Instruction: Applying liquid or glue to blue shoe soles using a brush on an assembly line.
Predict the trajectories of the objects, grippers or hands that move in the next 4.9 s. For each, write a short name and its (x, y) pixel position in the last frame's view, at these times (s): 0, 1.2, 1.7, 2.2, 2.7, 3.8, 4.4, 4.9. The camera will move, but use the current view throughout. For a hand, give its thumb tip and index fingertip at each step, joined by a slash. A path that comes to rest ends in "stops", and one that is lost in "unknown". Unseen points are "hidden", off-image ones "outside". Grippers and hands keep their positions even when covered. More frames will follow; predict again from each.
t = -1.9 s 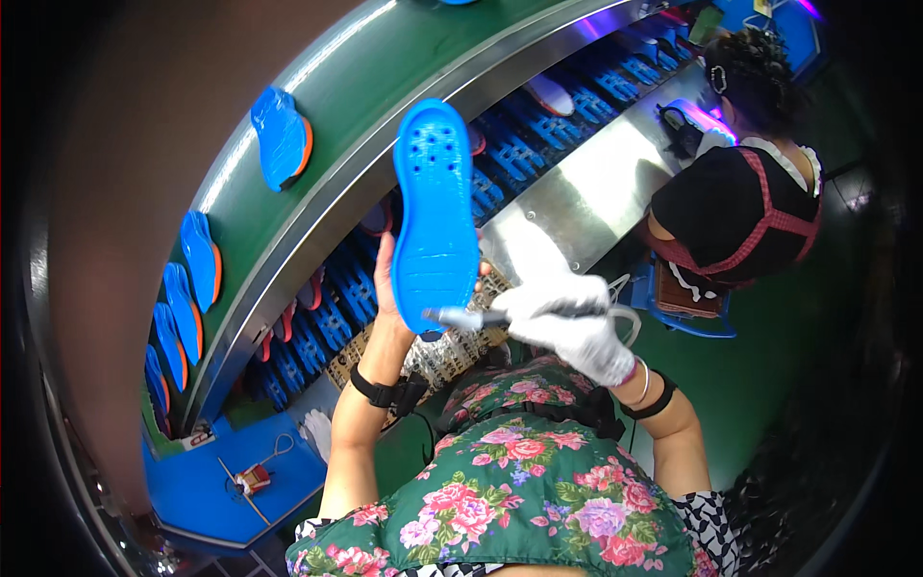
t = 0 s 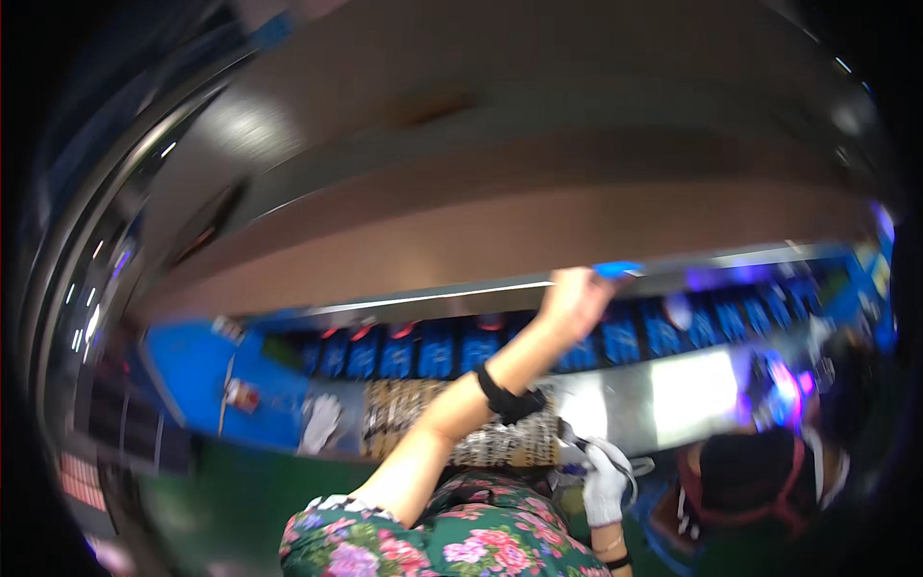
glue brush with feed tube: (580, 444) (447, 417) (421, 383) (416, 399) (392, 423) (400, 453) (415, 449) (421, 468)
blue shoe sole with orange edge: (616, 270) hidden hidden hidden (436, 255) stops
blue shoe sole with orange edge: hidden (446, 418) (433, 412) (430, 418) (427, 404) (405, 399) (407, 378) (425, 374)
left hand: (608, 260)/(609, 239) (405, 395)/(459, 396) (390, 392)/(449, 395) (388, 398)/(447, 393) (383, 402)/(447, 403) (358, 385)/(436, 413) (361, 374)/(431, 391) (375, 353)/(450, 371)
right hand: (590, 451)/(591, 441) (458, 430)/(458, 415) (431, 413)/(424, 406) (420, 429)/(410, 419) (401, 454)/(389, 438) (410, 471)/(405, 461) (420, 474)/(414, 465) (430, 482)/(426, 474)

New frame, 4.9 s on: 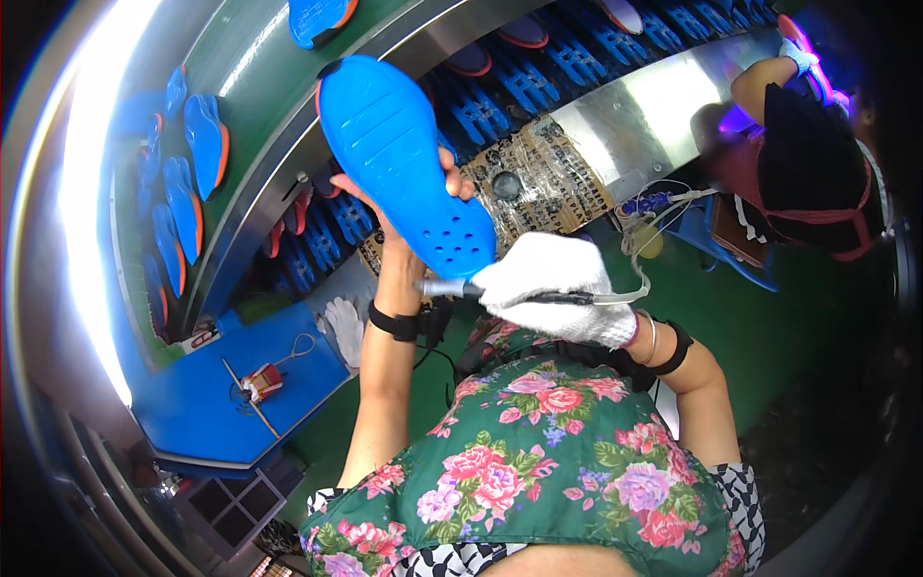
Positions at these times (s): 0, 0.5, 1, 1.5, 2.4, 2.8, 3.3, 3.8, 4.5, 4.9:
glue brush with feed tube: (479, 293) (487, 266) (557, 166) (572, 199) (521, 160) (511, 199) (515, 171) (493, 237) (499, 269) (502, 294)
blue shoe sole with orange edge: (401, 169) (468, 156) (507, 173) (526, 188) (520, 182) (496, 175) (453, 161) (437, 149) (438, 128) (478, 122)
left hand: (323, 192)/(431, 142) (372, 138)/(499, 132) (460, 137)/(522, 135) (476, 177)/(534, 169) (489, 228)/(534, 190) (449, 223)/(522, 183) (413, 190)/(489, 136) (382, 180)/(476, 114) (381, 164)/(482, 118) (402, 157)/(513, 128)
right hand: (504, 307)/(493, 296) (518, 306)/(500, 299) (584, 190)/(581, 174) (593, 218)/(591, 204) (568, 224)/(540, 198) (558, 249)/(535, 229) (543, 219)/(538, 203) (521, 271)/(505, 260) (527, 293)/(513, 285) (532, 306)/(526, 296)

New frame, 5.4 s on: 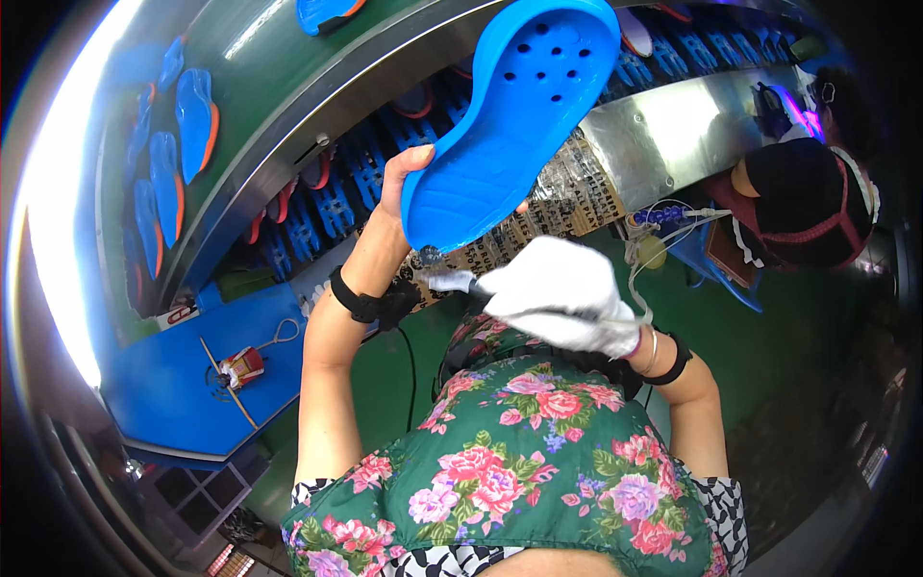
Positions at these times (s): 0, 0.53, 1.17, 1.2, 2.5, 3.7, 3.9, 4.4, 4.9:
glue brush with feed tube: (477, 288) (490, 256) (602, 177) (620, 163) (663, 183) (655, 159) (647, 124) (547, 88) (541, 95)
blue shoe sole with orange edge: (508, 127) (493, 91) (540, 68) (538, 55) outside stops
blue shoe sole with orange edge: hidden hidden hidden hidden hidden (511, 49) (508, 127) (518, 158) (522, 164)
left hand: (427, 143)/(514, 142) (419, 97)/(528, 106) (454, 80)/(561, 82) (448, 74)/(556, 69) outside (501, 62)/(527, 34) (493, 153)/(526, 121) (431, 136)/(503, 105) (441, 146)/(515, 120)
right hand: (508, 307)/(492, 298) (525, 264)/(523, 249) (631, 208)/(631, 193) (655, 198)/(657, 183) (668, 193)/(661, 178) (659, 163)/(646, 148) (664, 141)/(652, 119) (587, 135)/(583, 103) (563, 193)/(554, 132)

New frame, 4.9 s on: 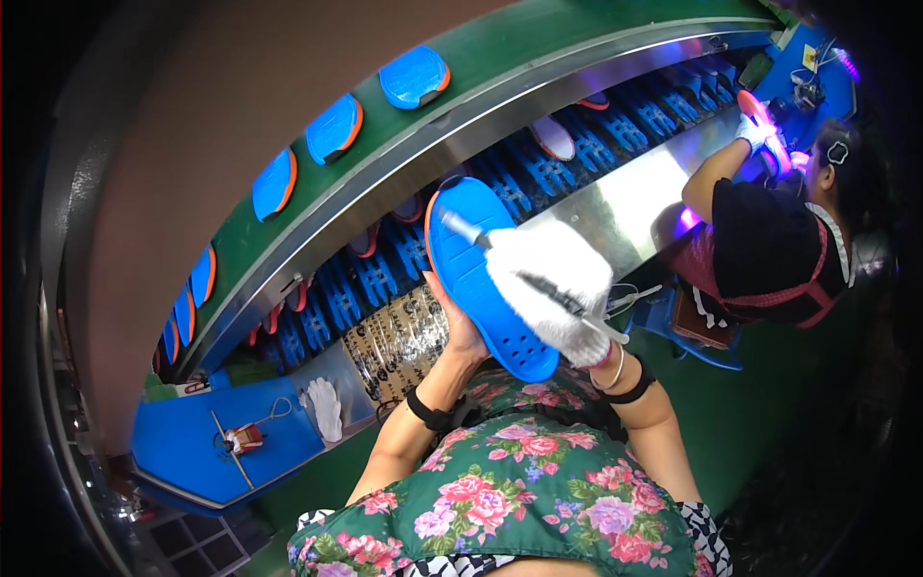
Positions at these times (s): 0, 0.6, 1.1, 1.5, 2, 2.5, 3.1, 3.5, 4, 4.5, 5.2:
glue brush with feed tube: (483, 241) (479, 295) (499, 279) (500, 297) (515, 318) (523, 321) (556, 344) (595, 260) (612, 262) (628, 205) (632, 238)
blue shoe sole with orange edge: (483, 280) (476, 265) (469, 259) (454, 238) (447, 223) (485, 220) (527, 250) (542, 257) (563, 235) (570, 254) (563, 234)
left hand: (419, 272)/(478, 240) (411, 272)/(484, 246) (393, 261)/(491, 238) (378, 252)/(488, 223) (373, 233)/(467, 201) (405, 195)/(514, 193) (478, 197)/(549, 221) (544, 248)/(561, 245) (496, 250)/(567, 238) (548, 273)/(577, 258) (544, 244)/(589, 227)
right hand: (502, 311)/(492, 269) (511, 320)/(498, 297) (523, 317)/(517, 305) (524, 332)/(514, 323) (534, 336)/(532, 324) (544, 356)/(535, 345) (578, 355)/(579, 346) (614, 277)/(613, 264) (628, 287)/(631, 278) (637, 270)/(635, 247) (637, 284)/(641, 267)

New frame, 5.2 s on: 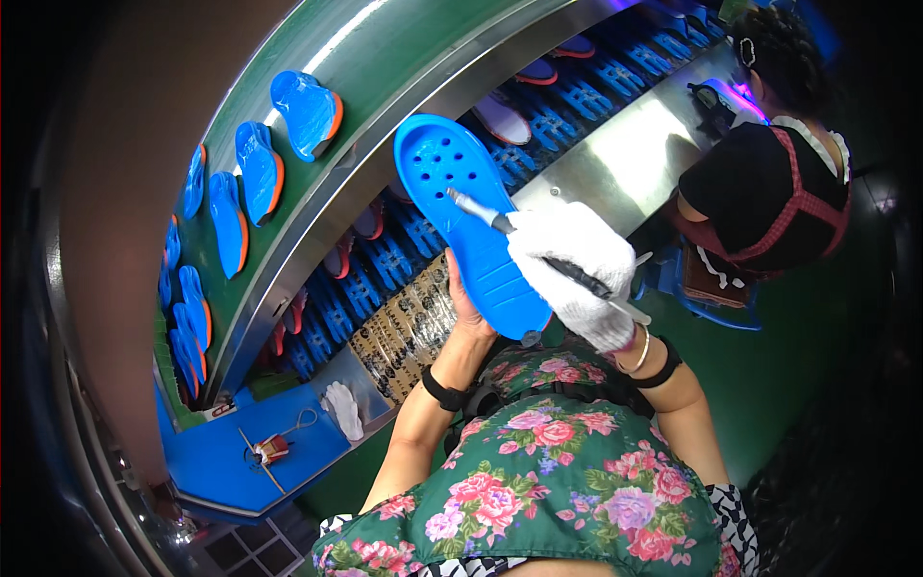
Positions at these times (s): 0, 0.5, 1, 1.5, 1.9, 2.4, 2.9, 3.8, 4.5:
glue brush with feed tube: (502, 222) (483, 261) (489, 272) (489, 281) (501, 287) (510, 280) (505, 287) (577, 268) (603, 227)
blue shoe sole with orange edge: (470, 228) (452, 198) (441, 190) (454, 164) (481, 153) (521, 156) (504, 156) (546, 171) (420, 17)
left hand: (439, 245)/(509, 211) (415, 226)/(499, 189) (397, 211)/(490, 174) (396, 192)/(482, 160) (412, 171)/(507, 155) (450, 164)/(523, 169) (435, 160)/(523, 158) (483, 171)/(562, 170) (401, 46)/(442, 22)
right hand: (523, 273)/(517, 254) (509, 302)/(495, 283) (514, 296)/(508, 284) (518, 305)/(511, 297) (528, 304)/(522, 292) (542, 302)/(527, 288) (532, 308)/(525, 298) (604, 285)/(599, 277) (618, 237)/(616, 230)

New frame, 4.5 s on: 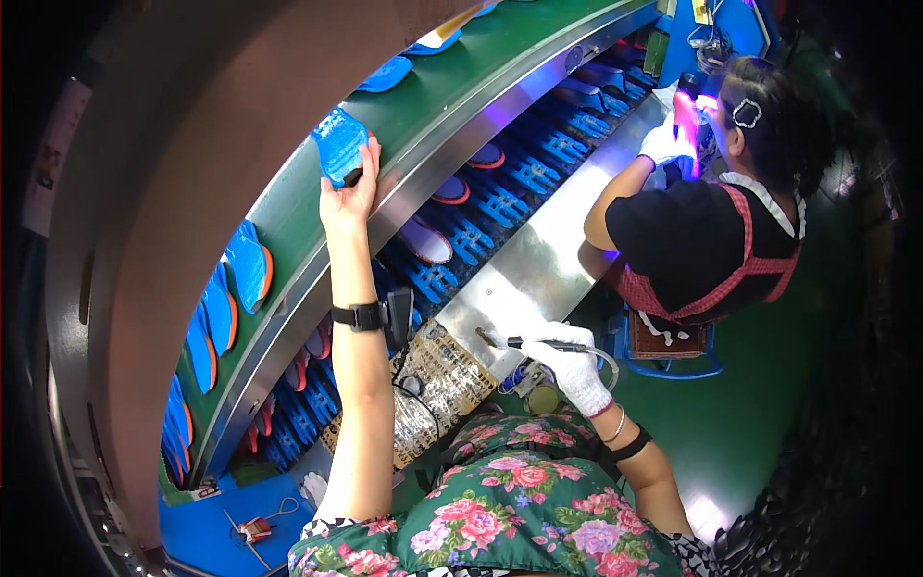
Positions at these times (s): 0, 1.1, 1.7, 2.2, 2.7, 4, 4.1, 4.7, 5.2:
glue brush with feed tube: (515, 342) (512, 327) (509, 319) (401, 357) (377, 332) (413, 357) (407, 366) (430, 372) (428, 383)
blue shoe sole with orange edge: (385, 74) (400, 82) (374, 337) (413, 370) (405, 364) (401, 348) (394, 347) (373, 341) (373, 325)
left hand: (329, 174)/(363, 146) (357, 82)/(359, 84) (374, 348)/(388, 300) (351, 361)/(396, 329) (358, 371)/(402, 334) (340, 359)/(409, 326) (334, 354)/(415, 321) (324, 361)/(402, 326) (319, 346)/(390, 305)
right hand: (530, 349)/(528, 343) (519, 338)/(513, 330) (508, 325)/(502, 319) (421, 369)/(413, 351) (419, 389)/(393, 371) (435, 383)/(427, 373) (436, 392)/(424, 383) (450, 390)/(447, 383) (449, 405)/(440, 395)

